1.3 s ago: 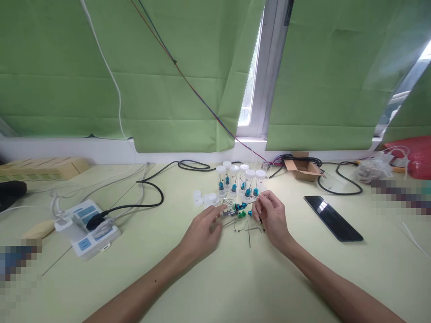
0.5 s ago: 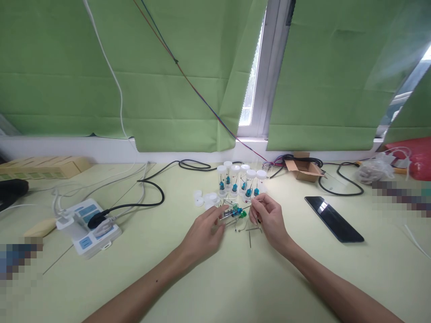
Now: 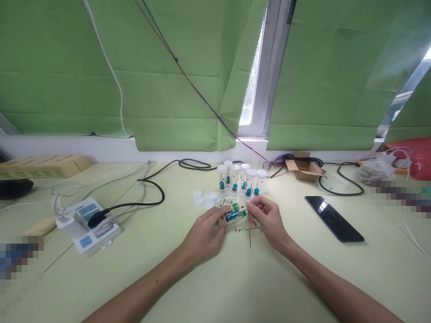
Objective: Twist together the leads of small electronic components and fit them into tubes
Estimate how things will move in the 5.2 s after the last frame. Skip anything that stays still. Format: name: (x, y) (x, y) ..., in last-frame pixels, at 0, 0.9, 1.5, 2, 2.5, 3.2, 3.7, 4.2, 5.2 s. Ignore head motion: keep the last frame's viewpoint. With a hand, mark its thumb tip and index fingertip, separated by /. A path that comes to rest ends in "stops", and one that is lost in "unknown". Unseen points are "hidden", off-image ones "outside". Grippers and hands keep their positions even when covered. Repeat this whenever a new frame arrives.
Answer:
blue component with metal lead: (232, 215) (228, 217) (225, 216) (224, 218) (222, 219) (220, 219) (219, 220) (218, 221) hidden
left hand: (224, 224)/(231, 206) (224, 226)/(233, 208) (220, 223)/(230, 206) (220, 224)/(230, 208) (219, 226)/(230, 209) (219, 224)/(229, 209) (218, 225)/(229, 209) (218, 224)/(230, 210) (218, 228)/(232, 216)
right hand: (247, 203)/(253, 211) (244, 208)/(248, 214) (246, 202)/(251, 210) (245, 204)/(250, 212) (242, 207)/(249, 216) (242, 206)/(249, 216) (240, 208)/(248, 218) (239, 212)/(247, 221) (238, 222)/(246, 228)

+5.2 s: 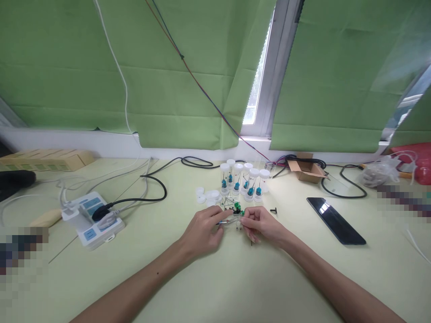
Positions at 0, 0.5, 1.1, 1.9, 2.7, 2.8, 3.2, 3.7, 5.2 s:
clear plastic tube: (226, 221) (227, 224) (226, 224) (212, 205) stops
left hand: (219, 226)/(234, 214) (220, 227)/(236, 218) (219, 228)/(234, 219) (217, 206)/(213, 199) (220, 206)/(213, 201) (222, 207)/(214, 200) (222, 207)/(214, 198) (222, 207)/(215, 199) (224, 213)/(220, 204)
right hand: (240, 220)/(247, 227) (240, 227)/(250, 231) (239, 228)/(249, 232) (246, 204)/(248, 211) (239, 221)/(236, 219) (238, 225)/(233, 220) (239, 227)/(233, 222) (240, 224)/(233, 219) (235, 219)/(236, 197)

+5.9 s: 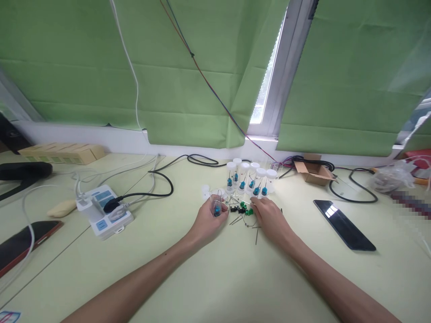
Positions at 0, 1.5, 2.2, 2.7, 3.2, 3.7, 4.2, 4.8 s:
clear plastic tube: (218, 206) (218, 207) (218, 206) (218, 206) (216, 203) (222, 209) (226, 212) (226, 213)
thin metal pin: hidden hidden hidden hidden (249, 198) (251, 200) (245, 205) (241, 208)
left hand: (228, 211)/(225, 203) (229, 211)/(226, 205) (229, 212)/(226, 205) (229, 211)/(227, 205) (222, 206)/(223, 203) (223, 213)/(227, 210) (225, 217)/(231, 213) (224, 218)/(232, 214)
right hand: (254, 205)/(251, 208) (256, 208)/(250, 207) (258, 210)/(252, 209) (255, 206)/(251, 209) (259, 200)/(251, 202) (263, 204)/(256, 202) (256, 208)/(250, 207) (252, 211)/(246, 209)

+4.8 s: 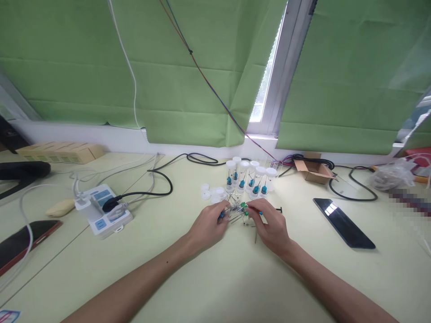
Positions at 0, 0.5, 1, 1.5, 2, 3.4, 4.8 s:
clear plastic tube: (226, 212) (225, 211) (203, 190) (190, 185) (190, 185) (195, 187) (204, 194)
blue component with metal lead: (222, 215) (221, 214) (203, 197) (192, 191) (192, 191) (195, 194) (203, 200)
white tube cap: (220, 190) (220, 190) (220, 190) (220, 190) (220, 190) (220, 190) (226, 178)
left hand: (224, 217)/(232, 212) (225, 216)/(231, 212) (216, 192)/(213, 191) (205, 185)/(200, 187) (203, 186)/(200, 187) (207, 189)/(203, 190) (212, 197)/(210, 198)
right hand: (251, 210)/(246, 208) (252, 212)/(245, 208) (246, 212)/(242, 208) (217, 269)/(205, 238) (200, 267)/(188, 233) (220, 226)/(218, 209) (228, 181)/(223, 175)

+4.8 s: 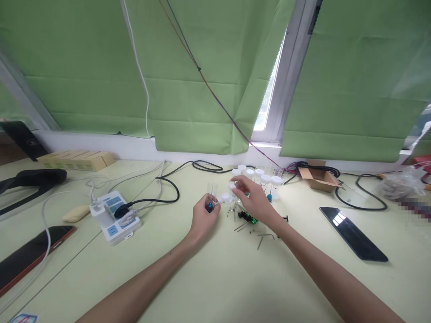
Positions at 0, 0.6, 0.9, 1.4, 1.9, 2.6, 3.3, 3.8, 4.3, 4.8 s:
clear plastic tube: (211, 201) (221, 206) (222, 207) (222, 208) (223, 208) (224, 210) (224, 211) (224, 213) stops
blue component with metal lead: (210, 206) (217, 211) (219, 212) (218, 212) (219, 212) (220, 214) (220, 215) (222, 215) (227, 211) (226, 213)
white tube cap: (232, 185) (235, 189) (234, 192) (233, 194) (234, 196) (235, 198) (237, 200) (238, 202) (248, 190) (249, 193)
left hand: (219, 204)/(217, 204) (225, 211)/(224, 214) (224, 213)/(225, 216) (224, 214)/(223, 216) (223, 214)/(225, 214) (224, 216)/(225, 217) (225, 215)/(228, 215) (228, 216)/(229, 215) (236, 215)/(232, 204) (236, 215)/(232, 206)
right hand: (234, 188)/(230, 182) (239, 186)/(234, 183) (238, 188)/(234, 186) (235, 189)/(231, 191) (235, 190)/(240, 203) (233, 192)/(245, 206) (228, 204)/(239, 207) (228, 201)/(237, 208) (239, 186)/(245, 198) (241, 188)/(244, 198)

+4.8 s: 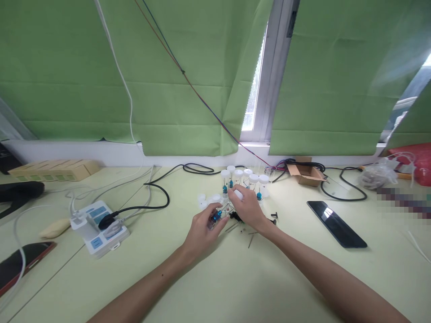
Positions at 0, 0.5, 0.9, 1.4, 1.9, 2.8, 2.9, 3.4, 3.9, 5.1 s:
right hand: (229, 190)/(234, 200) (233, 191)/(234, 202) (233, 192)/(234, 202) (233, 196)/(235, 205) (233, 196)/(237, 206) (230, 197)/(235, 204) (231, 197)/(235, 204) (230, 196)/(235, 204) (222, 201)/(225, 195) (231, 196)/(234, 204)

